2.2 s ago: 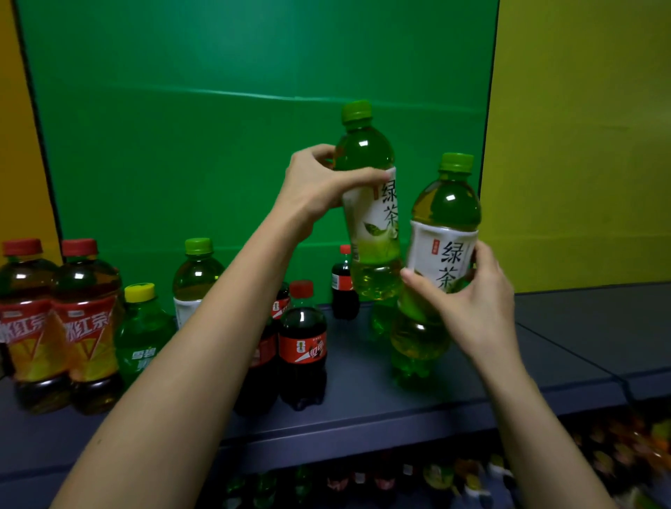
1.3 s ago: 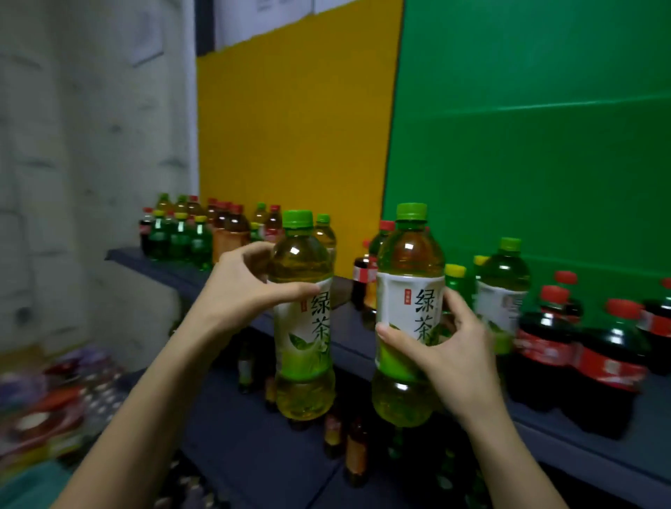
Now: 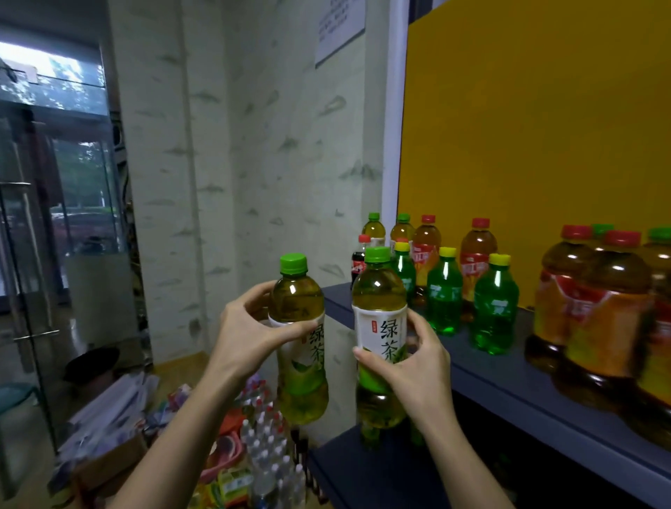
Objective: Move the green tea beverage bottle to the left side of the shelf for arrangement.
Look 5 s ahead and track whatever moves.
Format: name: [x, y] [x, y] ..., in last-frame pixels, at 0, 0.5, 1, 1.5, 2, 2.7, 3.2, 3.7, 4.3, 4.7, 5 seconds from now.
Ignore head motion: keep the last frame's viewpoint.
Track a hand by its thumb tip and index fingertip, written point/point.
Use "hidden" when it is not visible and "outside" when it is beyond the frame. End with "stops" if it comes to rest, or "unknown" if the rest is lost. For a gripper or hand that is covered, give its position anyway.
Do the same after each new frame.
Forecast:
green tea bottle: [299, 341] [297, 276] [323, 251] [344, 245] [347, 244] [347, 241] [347, 241] [347, 241] [347, 241] [347, 241] hidden
green tea bottle: [380, 338] [347, 286] [342, 263] [346, 257] [349, 257] [347, 257] [347, 257] [347, 257] [347, 257] [347, 257] hidden
small cola bottle: [360, 262] [360, 262] [360, 262] [360, 262] [360, 262] [360, 262] [367, 258] [382, 265] [377, 272] [369, 269] [417, 303]
small cola bottle: hidden [394, 271] [394, 271] [394, 271] [394, 271] [394, 271] [394, 271] [398, 273] [387, 278] [389, 292] [438, 342]
left hand: [318, 328]/[301, 287] [307, 268]/[299, 246] [329, 242]/[329, 226] [350, 238]/[351, 224] [350, 239]/[360, 230] [365, 289]/[344, 256] [376, 282]/[362, 257] [388, 281]/[374, 267] [379, 287]/[374, 272] [366, 289]/[378, 269] [412, 331]/[434, 302]
right hand: [353, 350]/[394, 304] [322, 289]/[356, 264] [317, 261]/[348, 245] [322, 256]/[352, 245] [329, 263]/[350, 250] [376, 281]/[387, 258] [381, 278]/[405, 259] [380, 283]/[406, 267] [368, 288]/[395, 273] [364, 297]/[406, 289] [408, 346]/[453, 340]

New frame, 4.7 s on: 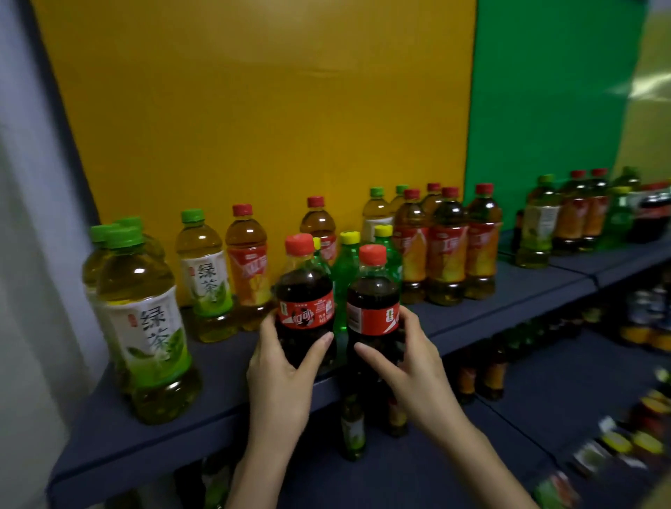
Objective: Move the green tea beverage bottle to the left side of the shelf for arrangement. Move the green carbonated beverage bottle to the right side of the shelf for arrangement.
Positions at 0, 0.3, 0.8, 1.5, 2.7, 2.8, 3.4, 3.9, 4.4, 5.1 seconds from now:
small cola bottle: [305, 306] [458, 296] outside outside [659, 212] [658, 210] outside stops
small cola bottle: [373, 315] [529, 311] outside outside [658, 211] [654, 211] [668, 206] stops
green tea bottle: [539, 221] [539, 221] [539, 221] [539, 221] [539, 221] [539, 221] [539, 221] [539, 221] [533, 224] [597, 209]
green tea bottle: hidden [629, 200] [629, 200] [629, 200] [629, 200] [629, 200] [629, 200] [629, 200] [622, 204] [647, 187]
left hand: [332, 336]/[293, 302] [477, 326]/[439, 289] outside outside [667, 223]/[638, 216] [665, 221]/[637, 214] outside/[661, 216] [629, 217]/[606, 215] [552, 235]/[525, 228] [611, 218]/[589, 209]
right hand: [354, 347]/[380, 298] [504, 340]/[534, 299] outside outside [660, 223]/[658, 210] [656, 223]/[655, 210] outside [641, 197]/[646, 176] [619, 202]/[619, 188] [641, 186]/[636, 177]

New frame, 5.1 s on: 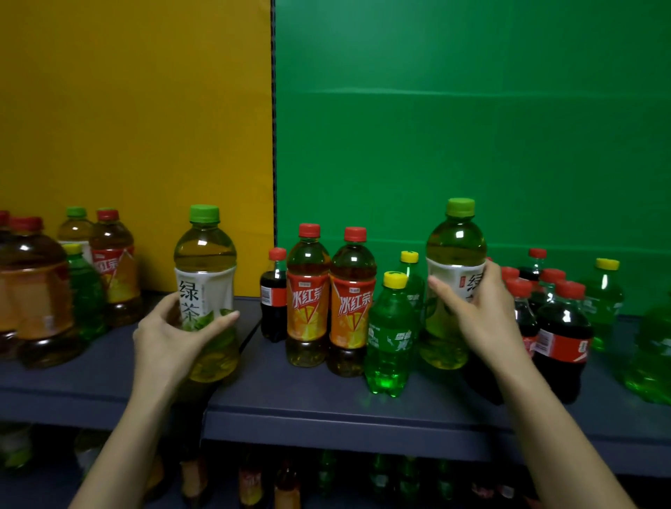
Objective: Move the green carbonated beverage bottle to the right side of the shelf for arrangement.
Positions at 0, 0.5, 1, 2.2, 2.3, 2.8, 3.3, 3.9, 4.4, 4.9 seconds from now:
green tea bottle: [207, 294] [140, 330] outside outside outside outside outside outside stops
green tea bottle: [454, 284] [395, 316] [39, 374] outside outside outside outside outside stops
left hand: [244, 319]/[212, 290] [194, 363]/[155, 324] outside outside outside outside outside outside outside outside
right hand: [427, 279]/[456, 260] [364, 313]/[395, 278] outside/[61, 323] outside outside outside outside outside outside outside

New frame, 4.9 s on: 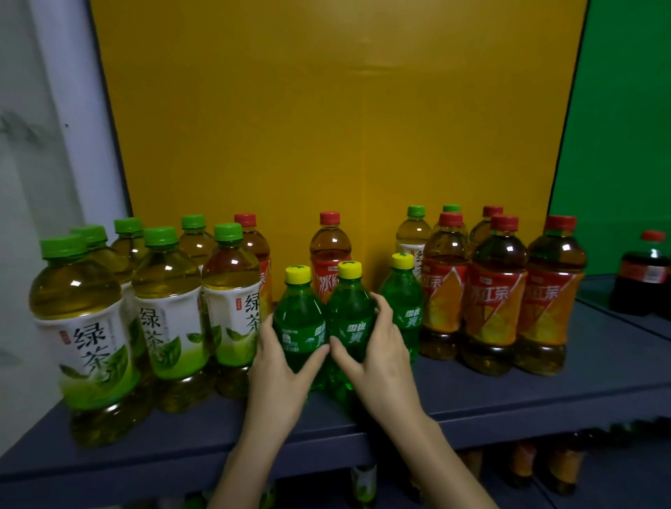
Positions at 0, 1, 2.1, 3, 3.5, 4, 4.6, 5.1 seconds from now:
green soda bottle with yellow cap: [301, 327] outside outside outside outside outside stops
green soda bottle with yellow cap: [351, 327] outside outside outside outside outside stops
left hand: [328, 348]/[288, 306] outside outside outside outside outside outside outside
right hand: [327, 337]/[369, 285] outside outside outside outside outside outside outside

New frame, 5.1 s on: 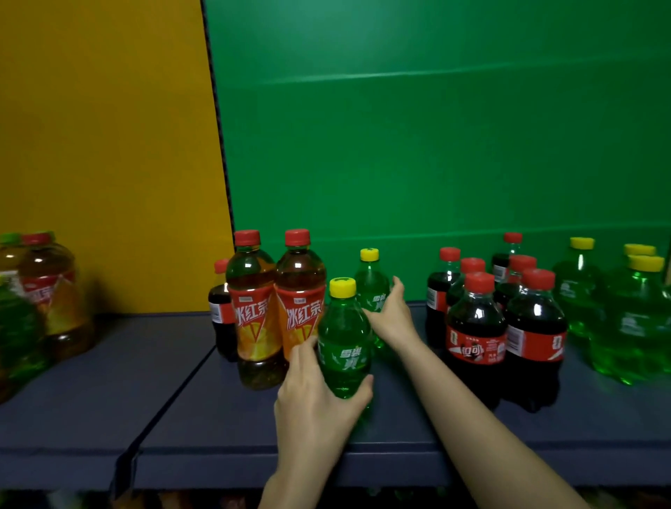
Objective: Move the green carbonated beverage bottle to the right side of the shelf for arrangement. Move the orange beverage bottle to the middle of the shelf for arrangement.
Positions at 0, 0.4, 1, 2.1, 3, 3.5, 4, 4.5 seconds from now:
green soda bottle with yellow cap: [344, 346] [335, 359] [450, 375] outside outside hidden hidden hidden
green soda bottle with yellow cap: [370, 294] [376, 310] [522, 374] outside outside hidden hidden hidden
orange iced tea bottle: [254, 310] [254, 310] [254, 310] [254, 310] [254, 310] [254, 310] [257, 310] [139, 353]
orange iced tea bottle: [301, 299] [301, 299] [301, 299] [301, 299] [301, 299] [301, 299] [306, 310] [277, 331]
left hand: [373, 372]/[327, 332] [369, 394]/[325, 339] [492, 461]/[441, 356] outside/[654, 318] [591, 403]/[567, 413] [264, 404]/[240, 379] [283, 342]/[253, 319] [184, 386]/[149, 361]
right hand: [350, 308]/[389, 277] [353, 328]/[384, 311] [474, 402]/[493, 344] outside outside [341, 386]/[350, 353] [277, 348]/[313, 314] [237, 379]/[276, 335]

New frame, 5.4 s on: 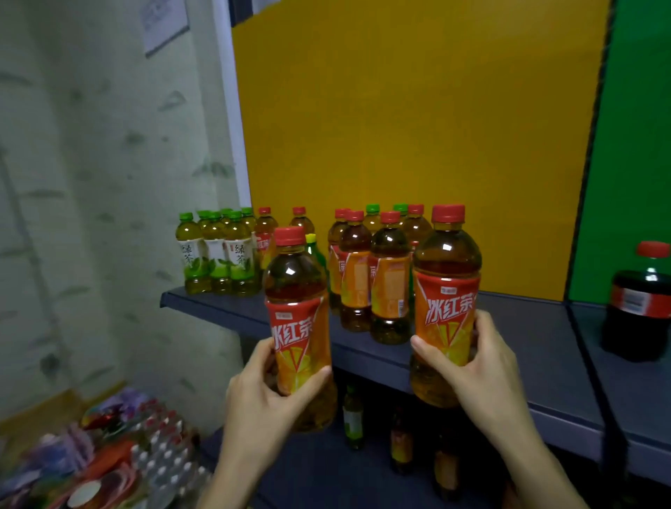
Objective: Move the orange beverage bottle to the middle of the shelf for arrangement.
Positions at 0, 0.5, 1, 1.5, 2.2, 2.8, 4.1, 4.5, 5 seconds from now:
orange iced tea bottle: [299, 330] [444, 284] [469, 277] stops
orange iced tea bottle: [445, 306] [521, 276] [525, 287] [517, 282] stops
orange iced tea bottle: [356, 272] [356, 272] [356, 272] [356, 272] [350, 266] [363, 269] [406, 284] stops
orange iced tea bottle: [390, 278] [390, 278] [390, 278] [390, 278] [390, 278] [395, 275] [435, 283] [430, 281] [430, 281]
green soda bottle with yellow cap: [313, 255] [313, 255] [313, 255] [313, 255] [313, 255] [313, 255] [309, 269] [311, 269] [295, 273]
green soda bottle with yellow cap: [409, 281] [409, 281] [409, 281] [409, 281] [409, 281] [409, 281] [409, 281] [402, 276] [371, 286]
left hand: [332, 378]/[304, 341] [471, 322]/[440, 290] [488, 307]/[462, 284] [419, 327]/[412, 310] [304, 286]/[300, 279] [309, 283]/[293, 268] [320, 286]/[309, 264] [321, 288]/[310, 267] [305, 291]/[302, 271]
right hand: [411, 344]/[442, 311] [480, 306]/[517, 284] [488, 310]/[522, 294] [471, 300]/[524, 285] [309, 282]/[331, 253] [316, 300]/[343, 268] [356, 284]/[387, 261] [375, 284]/[405, 276] [348, 291]/[384, 277]

